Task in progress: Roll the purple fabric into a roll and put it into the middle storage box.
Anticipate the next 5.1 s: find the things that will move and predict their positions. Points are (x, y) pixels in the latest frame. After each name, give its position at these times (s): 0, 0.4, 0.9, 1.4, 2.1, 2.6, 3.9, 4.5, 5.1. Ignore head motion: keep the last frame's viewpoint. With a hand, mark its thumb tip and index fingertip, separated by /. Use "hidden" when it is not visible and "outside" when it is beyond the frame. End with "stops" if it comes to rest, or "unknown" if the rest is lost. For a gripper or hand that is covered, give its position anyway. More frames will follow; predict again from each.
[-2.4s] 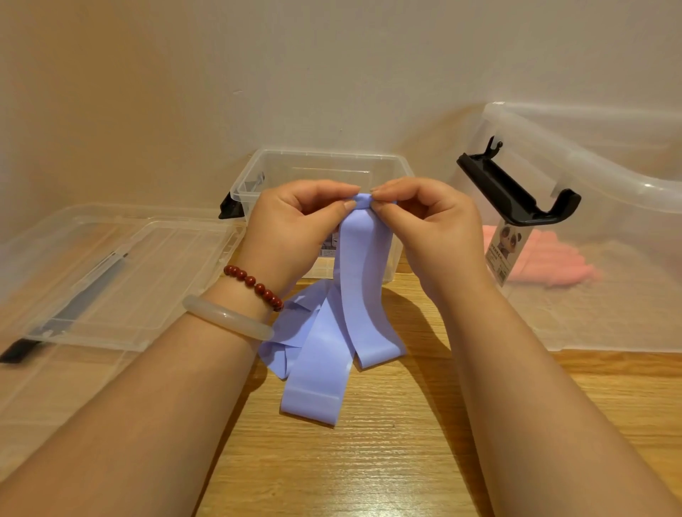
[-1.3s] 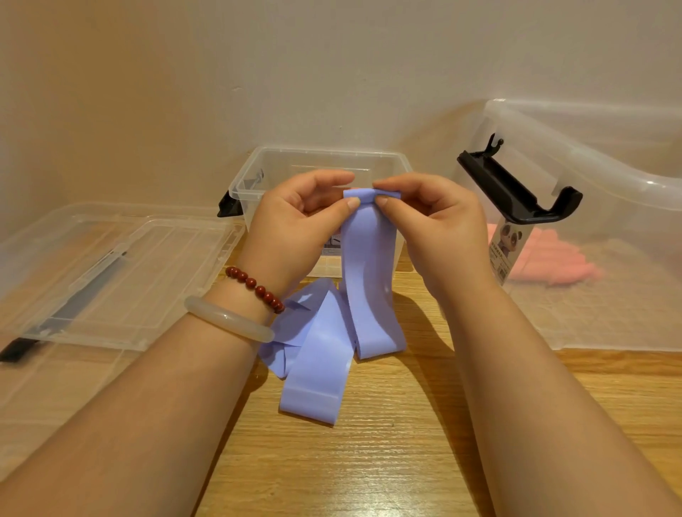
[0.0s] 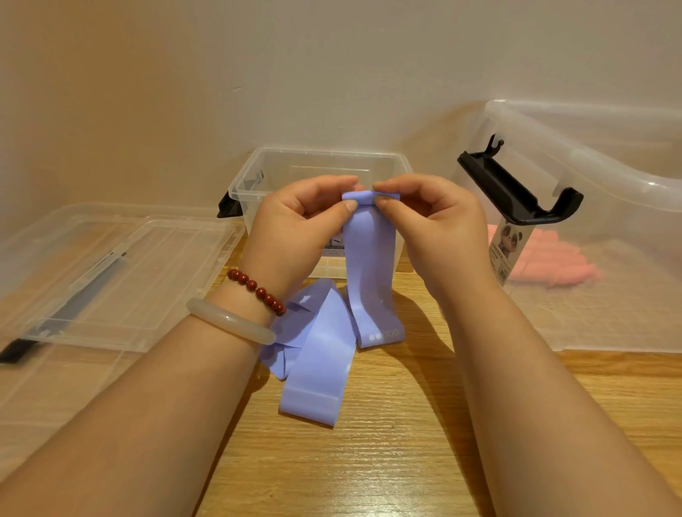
purple fabric band: (371, 262) (365, 265) (370, 264) (358, 248) (367, 253) (362, 254) (373, 248) (377, 248) (373, 240)
left hand: (351, 203)/(358, 180) (349, 199)/(356, 183) (352, 203)/(362, 188) (344, 189)/(349, 170) (344, 196)/(356, 178) (347, 198)/(355, 183) (352, 202)/(360, 182) (362, 206)/(368, 186) (354, 203)/(358, 176)
right hand: (377, 197)/(376, 186) (374, 202)/(372, 188) (382, 198)/(377, 188) (363, 196)/(382, 145) (387, 193)/(379, 182) (378, 199)/(378, 179) (388, 200)/(384, 183) (384, 195)/(384, 189) (383, 200)/(382, 183)

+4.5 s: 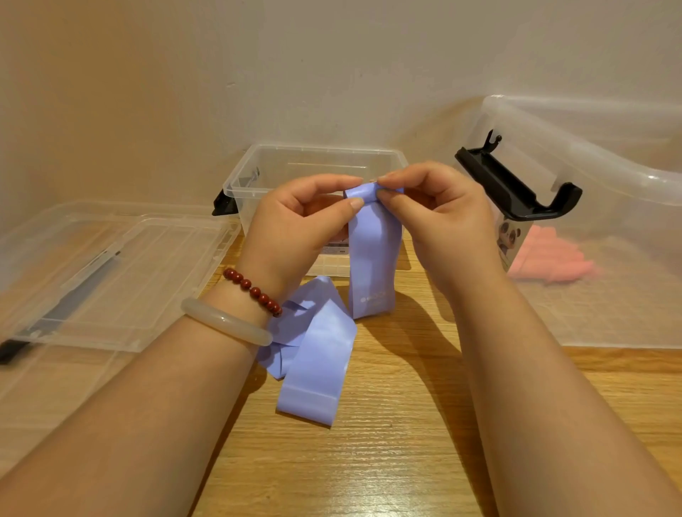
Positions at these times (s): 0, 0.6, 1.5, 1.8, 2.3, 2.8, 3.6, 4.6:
purple fabric band: (374, 245) (370, 237) (361, 227) (356, 224) (373, 223) (362, 221) (360, 221) (369, 219)
left hand: (359, 202)/(364, 182) (351, 199)/(354, 172) (341, 193)/(350, 173) (341, 188)/(345, 162) (350, 195)/(352, 165) (345, 189)/(352, 168) (348, 197)/(354, 175) (348, 199)/(352, 170)
right hand: (381, 191)/(381, 185) (380, 196)/(379, 179) (379, 193)/(381, 159) (372, 189)/(378, 156) (390, 183)/(381, 163) (382, 191)/(375, 169) (373, 194)/(370, 179) (377, 195)/(378, 181)

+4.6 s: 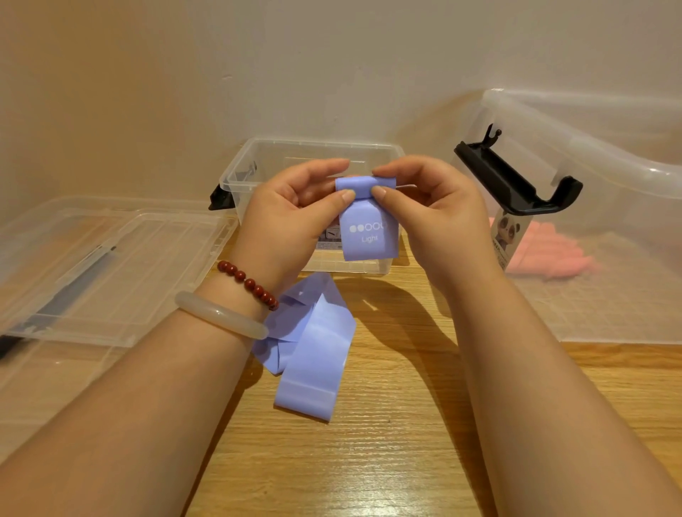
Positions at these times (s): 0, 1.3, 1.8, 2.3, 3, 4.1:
purple fabric band: (368, 213) (365, 205) (368, 198) (369, 196) (365, 191) (365, 189)
left hand: (346, 193)/(351, 163) (342, 197)/(352, 176) (351, 202)/(354, 166) (356, 206)/(359, 164) (349, 193)/(353, 165) (345, 194)/(349, 181)
right hand: (375, 189)/(377, 174) (371, 188)/(378, 180) (376, 187)/(383, 180) (379, 189)/(381, 168) (379, 187)/(376, 166) (363, 197)/(366, 166)

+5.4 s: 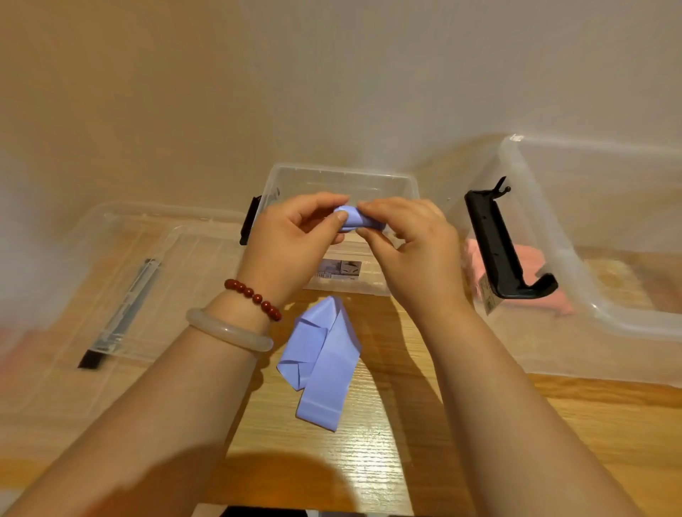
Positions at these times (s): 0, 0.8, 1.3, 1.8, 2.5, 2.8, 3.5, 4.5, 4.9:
purple fabric band: (357, 217) (320, 197) (304, 221) (300, 224) (299, 227) (296, 227) (297, 227) (307, 232) (307, 232)
left hand: (339, 213)/(347, 196) (275, 191)/(287, 177) (267, 190)/(283, 172) (263, 185)/(279, 170) (264, 186)/(281, 173) (263, 188)/(281, 173) (261, 190)/(281, 172) (284, 181)/(299, 174) (298, 217)/(316, 211)
right hand: (365, 226)/(363, 204) (329, 189)/(324, 184) (311, 210)/(314, 215) (305, 211)/(304, 213) (306, 217)/(307, 221) (301, 212)/(302, 217) (299, 216)/(305, 221) (313, 203)/(322, 203) (328, 228)/(336, 223)

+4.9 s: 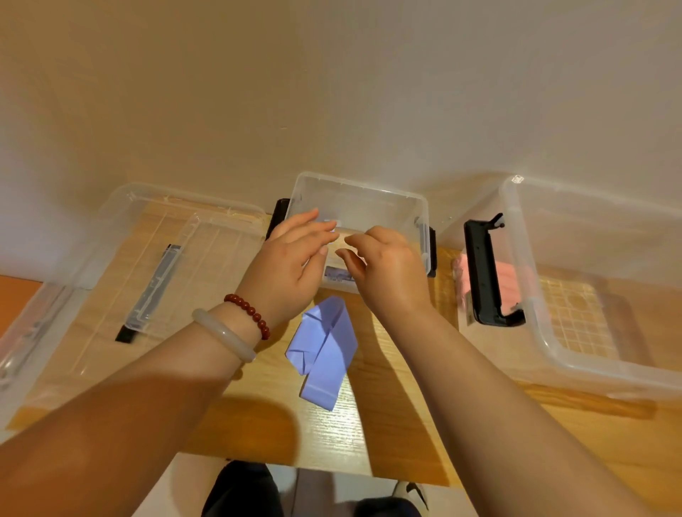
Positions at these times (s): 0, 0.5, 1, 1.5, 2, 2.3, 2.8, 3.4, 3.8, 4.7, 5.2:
purple fabric band: (332, 353) (332, 353) (332, 353) (332, 353) (333, 350) (343, 331) (347, 328) (351, 305) (376, 290) (375, 294) (356, 315)
left hand: (322, 243)/(335, 233) (325, 312)/(333, 297) (338, 318)/(351, 307) (327, 323)/(341, 312) (333, 318)/(347, 307) (335, 320)/(348, 307) (343, 328)/(356, 317) (346, 303)/(356, 289) (347, 285)/(363, 270) (367, 268)/(379, 247) (356, 270)/(364, 269)
right hand: (344, 248)/(350, 244) (340, 318)/(348, 318) (339, 317)/(343, 317) (336, 357)/(342, 347) (335, 356)/(332, 358) (356, 330)/(349, 335) (355, 318)/(346, 315) (385, 268)/(373, 285) (415, 230)/(398, 249) (387, 247)/(387, 244) (374, 272)/(374, 283)

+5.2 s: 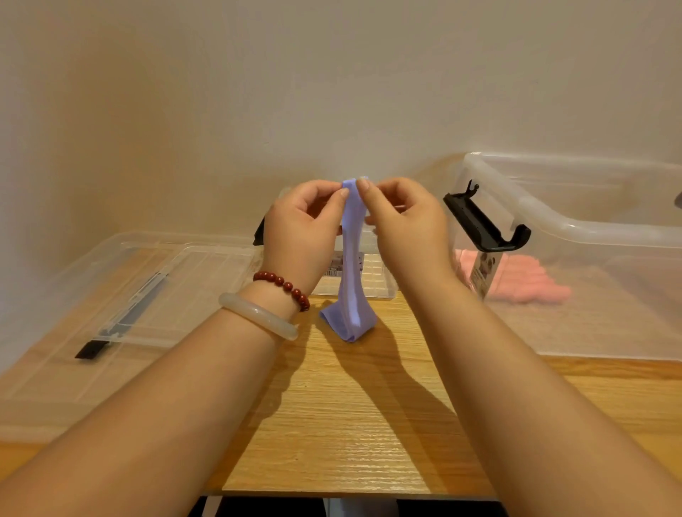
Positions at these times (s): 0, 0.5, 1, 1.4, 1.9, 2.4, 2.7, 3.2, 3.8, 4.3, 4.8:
purple fabric band: (353, 263) (376, 240) (363, 250) (357, 273) (355, 289) (355, 297) (357, 296) (352, 295) stops
left hand: (341, 189)/(349, 187) (342, 172)/(343, 159) (345, 169)/(351, 157) (339, 204)/(350, 196) (341, 233)/(350, 226) (342, 249)/(344, 233) (342, 246)/(347, 242) (340, 244)/(348, 238) (339, 245)/(345, 239) (345, 249)/(349, 242) (339, 246)/(345, 241)
right hand: (357, 180)/(361, 200) (388, 165)/(379, 172) (376, 157)/(371, 157) (370, 202)/(362, 196) (374, 235)/(364, 231) (366, 241)/(363, 238) (367, 237)/(364, 239) (369, 244)/(366, 236) (361, 245)/(360, 234) (368, 246)/(359, 242) (367, 250)/(355, 244)

